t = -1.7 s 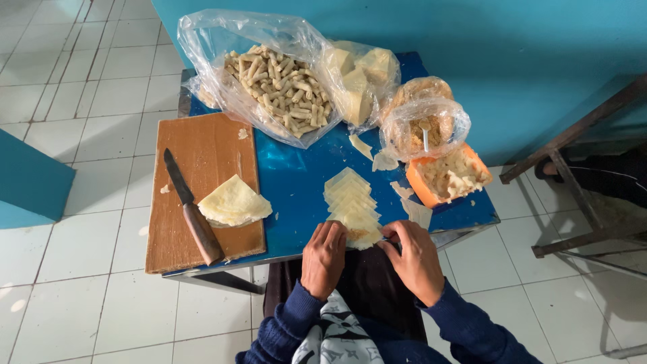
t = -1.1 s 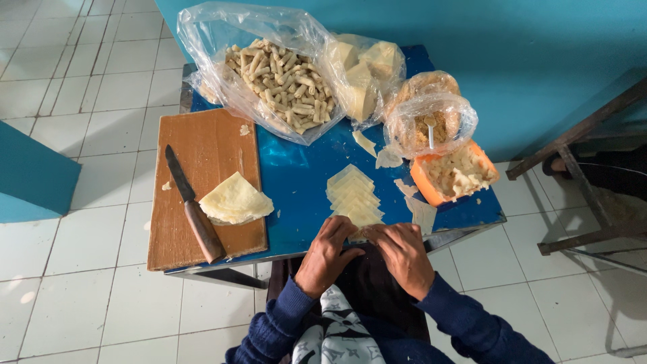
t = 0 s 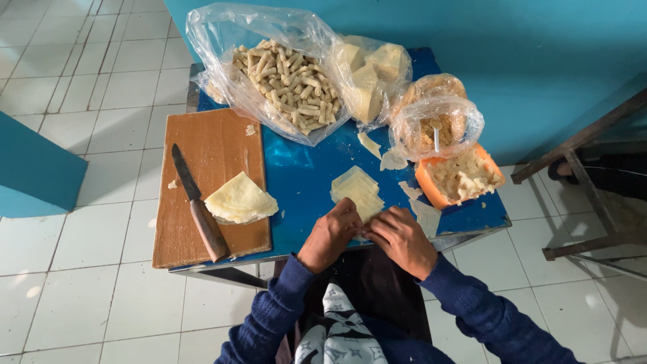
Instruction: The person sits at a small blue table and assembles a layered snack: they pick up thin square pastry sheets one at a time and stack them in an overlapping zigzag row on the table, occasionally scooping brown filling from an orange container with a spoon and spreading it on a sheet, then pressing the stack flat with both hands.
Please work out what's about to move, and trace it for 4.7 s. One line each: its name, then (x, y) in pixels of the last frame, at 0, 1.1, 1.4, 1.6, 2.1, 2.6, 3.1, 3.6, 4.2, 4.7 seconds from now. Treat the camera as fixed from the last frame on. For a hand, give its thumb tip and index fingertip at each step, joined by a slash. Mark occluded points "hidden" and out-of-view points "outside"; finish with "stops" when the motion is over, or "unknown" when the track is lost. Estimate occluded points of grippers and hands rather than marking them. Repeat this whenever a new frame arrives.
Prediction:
thin pastry sheet: (363, 229) (363, 222) (361, 216) (362, 208) (367, 199) hidden hidden hidden hidden hidden
large torn pastry scrap: (427, 216) (427, 216) (427, 216) (427, 216) (427, 216) (427, 216) (418, 210) (402, 234) (383, 262) (412, 187)
left hand: (359, 229)/(358, 224) (358, 225)/(356, 213) (362, 242)/(359, 225) (368, 249)/(363, 224) (377, 255)/(375, 224) (380, 262)/(385, 227) (333, 238)/(337, 227) (357, 248)/(371, 223) (361, 260)/(370, 231) (362, 256)/(375, 233)
right hand: (366, 235)/(368, 228) (386, 234)/(370, 215) (385, 222)/(366, 199) (386, 208)/(361, 187) (368, 200)/(364, 169) (422, 115)/(412, 107) (425, 221)/(426, 216) (382, 248)/(372, 234) (383, 260)/(377, 258) (411, 177)/(413, 175)

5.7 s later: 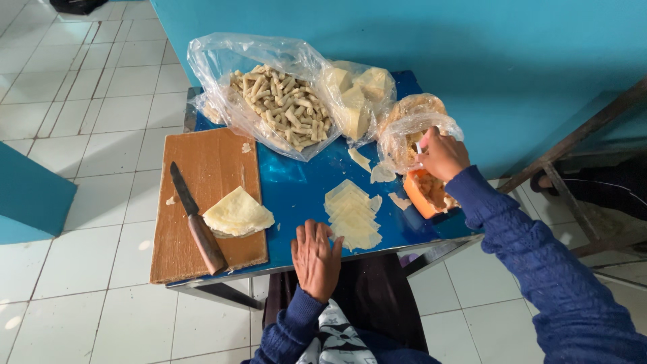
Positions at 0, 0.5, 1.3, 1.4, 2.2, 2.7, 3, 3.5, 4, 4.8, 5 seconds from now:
white plastic spoon: (419, 148) (424, 150) (378, 230) (376, 234) (428, 152) (421, 154) stops
left hand: (340, 239)/(328, 236) (339, 240)/(333, 240) (336, 239)/(329, 230) (338, 237)/(330, 230) (347, 248)/(340, 229) (348, 256)/(343, 228) (350, 256)/(346, 231) (353, 259)/(349, 233) (345, 229)/(347, 227) (349, 231)/(354, 228) (351, 228)/(350, 225)
right hand: (417, 154)/(425, 144) (437, 152)/(433, 150) (396, 231)/(391, 227) (390, 238)/(386, 231) (449, 163)/(448, 157) (379, 242)/(386, 237) (375, 239)/(377, 230) (370, 240)/(368, 236) (365, 232)/(357, 226) (360, 230)/(357, 224) (359, 234)/(358, 224)

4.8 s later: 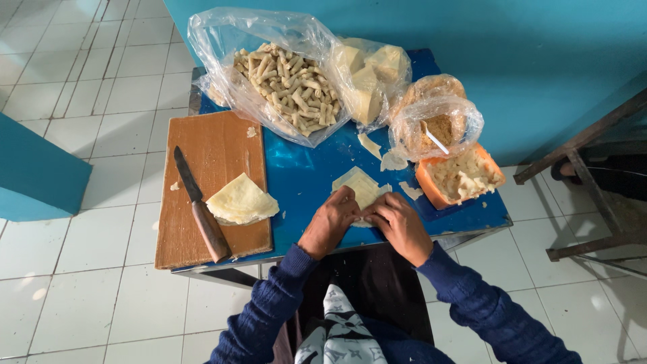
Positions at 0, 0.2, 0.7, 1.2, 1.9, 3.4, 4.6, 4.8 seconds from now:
thin pastry sheet: (363, 214) (363, 216) (363, 216) (360, 196) hidden hidden hidden hidden
small rounded pastry scrap: (394, 160) (394, 160) (394, 160) (394, 160) (394, 160) (371, 227) (379, 227) (380, 229)
left hand: (357, 219)/(362, 216) (359, 215)/(358, 212) (357, 219)/(354, 206) (368, 244)/(365, 215) (373, 244)/(376, 215) (337, 230)/(358, 203) (361, 244)/(373, 222) (370, 245)/(374, 225)
right hand: (368, 218)/(366, 211) (367, 222)/(367, 212) (381, 227)/(368, 210) (389, 197)/(362, 173) (367, 115)/(363, 107) (386, 229)/(379, 227) (391, 235)/(389, 218) (377, 241)/(384, 223)

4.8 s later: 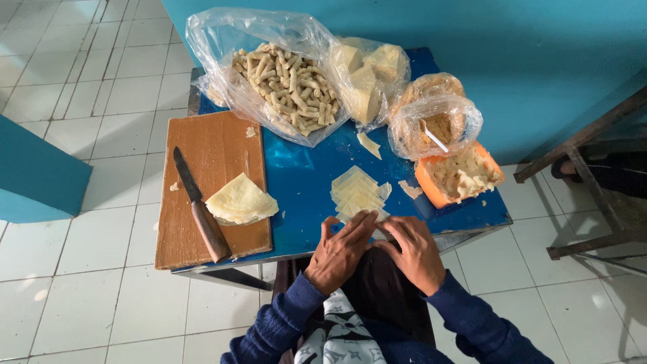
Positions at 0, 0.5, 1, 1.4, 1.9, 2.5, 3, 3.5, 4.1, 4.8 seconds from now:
white plastic spoon: (435, 139) (435, 139) (435, 139) (435, 139) (440, 138) (448, 141) (445, 140) (445, 142) (378, 211) (443, 145)
small rounded pastry scrap: (380, 229) (393, 214) (406, 200) (417, 197) stops
left hand: (370, 245)/(374, 224) (367, 247)/(373, 224) (362, 244)/(371, 222) (367, 244)/(375, 225) (363, 243)/(373, 225) (346, 220)/(331, 217) (342, 216)/(336, 218) (344, 216)/(335, 210) (346, 216)/(339, 208) (353, 214)/(349, 205)
right hand: (377, 241)/(384, 223) (383, 236)/(380, 228) (417, 208)/(409, 201) (436, 168)/(435, 166) (455, 140)/(453, 143) (468, 148)/(463, 143) (462, 147)/(461, 146) (466, 150)/(460, 145) (401, 218)/(391, 207) (466, 159)/(463, 151)

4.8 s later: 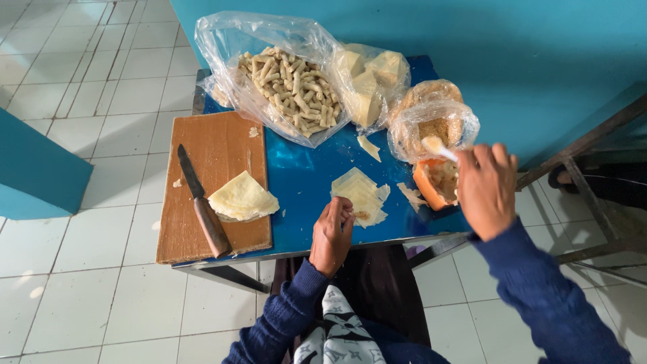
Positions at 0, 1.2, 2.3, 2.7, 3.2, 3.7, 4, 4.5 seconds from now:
left hand: (352, 217)/(348, 207) (361, 231)/(358, 212) (357, 220)/(357, 213) (354, 212)/(356, 207) (354, 206)/(354, 204) (357, 210)/(354, 204) (358, 211)/(357, 201) (354, 226)/(357, 209)
right hand: (463, 164)/(461, 156) (380, 222)/(372, 213) (370, 214)/(367, 206) (365, 212)/(366, 207) (361, 213)/(363, 205) (364, 210)/(367, 201) (371, 208)/(366, 198) (378, 207)/(360, 186)

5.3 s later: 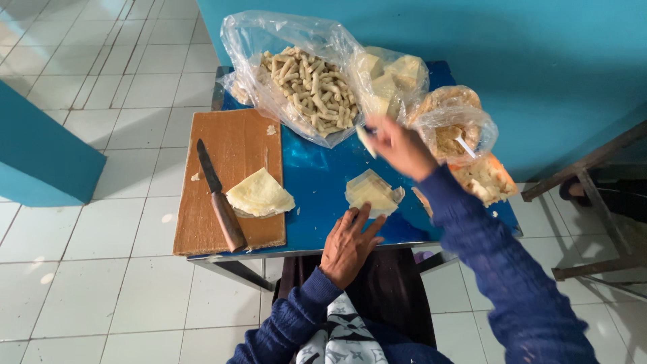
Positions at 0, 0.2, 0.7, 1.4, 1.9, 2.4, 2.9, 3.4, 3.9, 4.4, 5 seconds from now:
white plastic spoon: (465, 146) (463, 142) (459, 136) (461, 143) (457, 147) (460, 149) (389, 194) (387, 204) (461, 145) stops
left hand: (381, 241)/(383, 215) (381, 241)/(386, 216) (351, 214)/(344, 205) (353, 210)/(351, 205) (354, 208)/(351, 198) (355, 210)/(351, 201) (356, 206)/(349, 197) (361, 204)/(354, 194) (366, 213)/(358, 197) (364, 214)/(362, 198) (362, 211)/(363, 203)
right hand: (369, 141)/(369, 120) (421, 96)/(416, 96) (471, 135)/(471, 139) (473, 147)/(472, 146) (474, 151)/(472, 149) (476, 154)/(474, 151) (403, 192)/(401, 190) (407, 212)/(396, 202) (475, 147)/(477, 149) (393, 209)/(398, 202) (393, 206)/(390, 201)

